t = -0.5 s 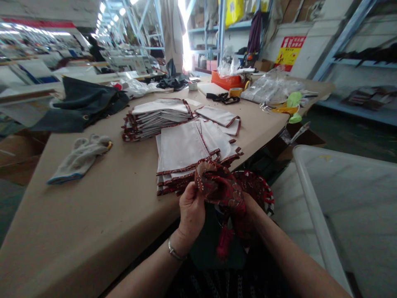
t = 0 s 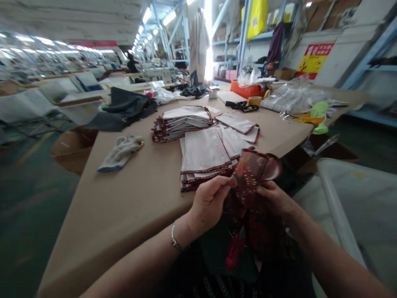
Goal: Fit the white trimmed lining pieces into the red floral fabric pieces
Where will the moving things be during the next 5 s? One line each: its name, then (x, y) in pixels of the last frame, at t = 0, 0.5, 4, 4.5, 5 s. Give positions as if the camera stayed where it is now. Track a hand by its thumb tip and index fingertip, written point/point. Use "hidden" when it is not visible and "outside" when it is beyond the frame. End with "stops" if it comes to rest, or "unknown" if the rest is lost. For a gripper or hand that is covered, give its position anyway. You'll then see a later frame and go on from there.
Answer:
red floral pouch with white lining: (251, 184) (290, 200) (267, 221) (267, 221) hidden
red floral pouch with white lining: (207, 149) (207, 149) (239, 194) (298, 148) (264, 225)
left hand: (230, 187)/(236, 189) (185, 176)/(189, 169) (226, 197)/(230, 201) (191, 162)/(194, 159) (186, 169)/(193, 168)
right hand: (253, 187)/(245, 179) (287, 194)/(285, 195) (255, 205)/(247, 193) (309, 155)/(297, 147) unknown

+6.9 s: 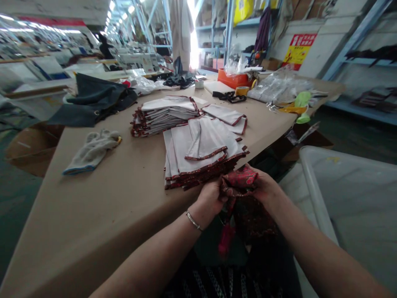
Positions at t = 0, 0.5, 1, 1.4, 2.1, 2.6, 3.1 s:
red floral pouch with white lining: (239, 182) (230, 189) (221, 196) (255, 143) (258, 209) stops
red floral pouch with white lining: (207, 141) (207, 141) (207, 141) (207, 141) (207, 141) (214, 130) (224, 155)

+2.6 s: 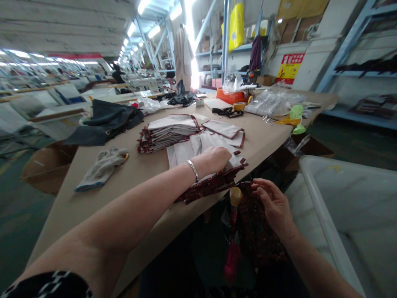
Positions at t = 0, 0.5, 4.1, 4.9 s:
red floral pouch with white lining: (212, 147) (219, 171) (226, 201) (261, 223)
left hand: (222, 162)/(224, 164) (210, 157)/(210, 158) (214, 207)/(219, 210) (185, 190)/(190, 187)
right hand: (258, 189)/(255, 182) (216, 173)/(215, 154) (242, 208)/(237, 202) (267, 211)/(268, 211)

